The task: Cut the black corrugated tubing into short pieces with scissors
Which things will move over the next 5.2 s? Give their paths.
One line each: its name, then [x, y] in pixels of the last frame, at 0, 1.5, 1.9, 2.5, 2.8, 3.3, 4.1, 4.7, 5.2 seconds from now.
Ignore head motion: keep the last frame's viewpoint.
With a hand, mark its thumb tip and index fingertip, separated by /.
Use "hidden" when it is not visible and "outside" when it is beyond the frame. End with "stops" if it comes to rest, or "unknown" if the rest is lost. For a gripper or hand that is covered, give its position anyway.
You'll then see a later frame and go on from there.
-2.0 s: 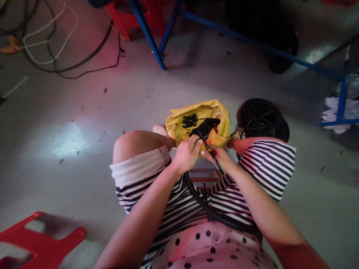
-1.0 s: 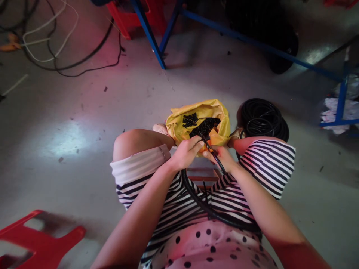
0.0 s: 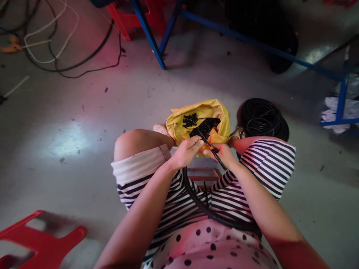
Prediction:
right hand: [201, 153]/[213, 156] [203, 148]/[210, 150] [201, 153]/[207, 151] [201, 153]/[208, 151] [202, 153]/[207, 152] [201, 153]/[209, 156] [201, 155]/[209, 158] [201, 157]/[208, 155] [203, 153]/[215, 155]

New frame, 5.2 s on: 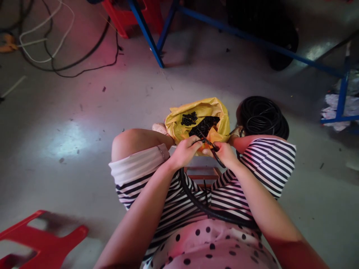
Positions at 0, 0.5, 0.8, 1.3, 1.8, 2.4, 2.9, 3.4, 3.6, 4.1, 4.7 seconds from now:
right hand: [202, 152]/[214, 154] [200, 154]/[205, 153] [200, 154]/[206, 153] [199, 155]/[207, 153] [200, 154]/[205, 154] [201, 151]/[214, 155] [201, 153]/[210, 156] [200, 155]/[208, 154] [201, 153]/[211, 155] [201, 152]/[212, 155] [203, 148]/[215, 153]

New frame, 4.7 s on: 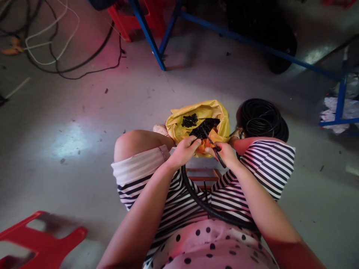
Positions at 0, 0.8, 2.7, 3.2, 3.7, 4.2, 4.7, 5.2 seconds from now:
black-handled scissors: [215, 150] [224, 149] [220, 143] [218, 142] [222, 145] [211, 151] stops
bunch of black corrugated tubing: [199, 202] [199, 199] [195, 196] [194, 194] [196, 200] [197, 193] [198, 197] [198, 198]
left hand: [201, 140]/[196, 148] [189, 131]/[191, 136] [211, 146]/[207, 151] [211, 145]/[206, 150] [210, 147]/[202, 151] [197, 134]/[195, 135] [203, 138]/[203, 139] [202, 138]/[203, 136]
right hand: [203, 149]/[216, 154] [216, 148]/[219, 156] [208, 145]/[211, 149] [206, 145]/[211, 149] [209, 145]/[212, 148] [201, 152]/[208, 154] stops

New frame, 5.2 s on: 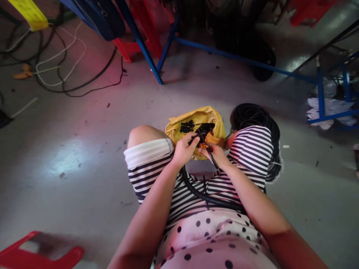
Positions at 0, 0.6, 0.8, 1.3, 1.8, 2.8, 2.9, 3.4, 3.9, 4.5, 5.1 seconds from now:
left hand: [198, 138]/[199, 137] [199, 139]/[200, 139] [199, 139]/[200, 139] [199, 139]/[199, 139] [200, 142]/[201, 144] [201, 145]/[202, 147] [201, 144]/[201, 146] [199, 141]/[199, 144] [202, 144]/[201, 148] [199, 141]/[199, 145] [200, 141]/[201, 140]

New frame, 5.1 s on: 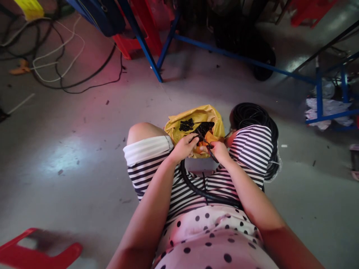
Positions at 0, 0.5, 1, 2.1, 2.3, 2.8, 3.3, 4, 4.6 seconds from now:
left hand: [199, 139]/[200, 138] [194, 137]/[192, 138] [196, 138]/[195, 140] [196, 139]/[195, 141] [198, 142]/[196, 144] [199, 141]/[195, 143] [201, 144]/[197, 146] [198, 141]/[196, 144] [200, 139]/[195, 144]

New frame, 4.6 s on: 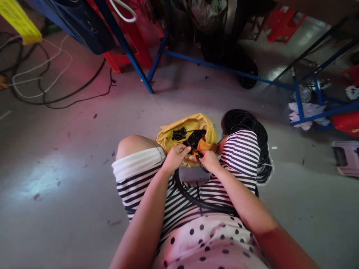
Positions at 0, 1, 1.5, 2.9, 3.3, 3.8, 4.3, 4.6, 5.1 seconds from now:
black-handled scissors: [197, 157] [197, 160] [195, 159] [204, 145] [200, 155] stops
bunch of black corrugated tubing: [191, 199] [186, 196] [185, 198] [191, 201] [194, 192] [195, 195] stops
left hand: [192, 147]/[187, 153] [191, 150]/[188, 156] [192, 151]/[188, 157] [194, 152]/[191, 157] [184, 145]/[185, 146] [187, 146]/[188, 147] [191, 149]/[192, 150] [189, 147]/[190, 149] [192, 150]/[192, 154]
right hand: [189, 157]/[197, 159] [187, 159]/[196, 161] [186, 159]/[194, 159] [194, 149]/[200, 151] [190, 158]/[196, 158] [189, 160]/[195, 159] [190, 158]/[195, 160] [190, 158]/[199, 162] [189, 159]/[196, 159]

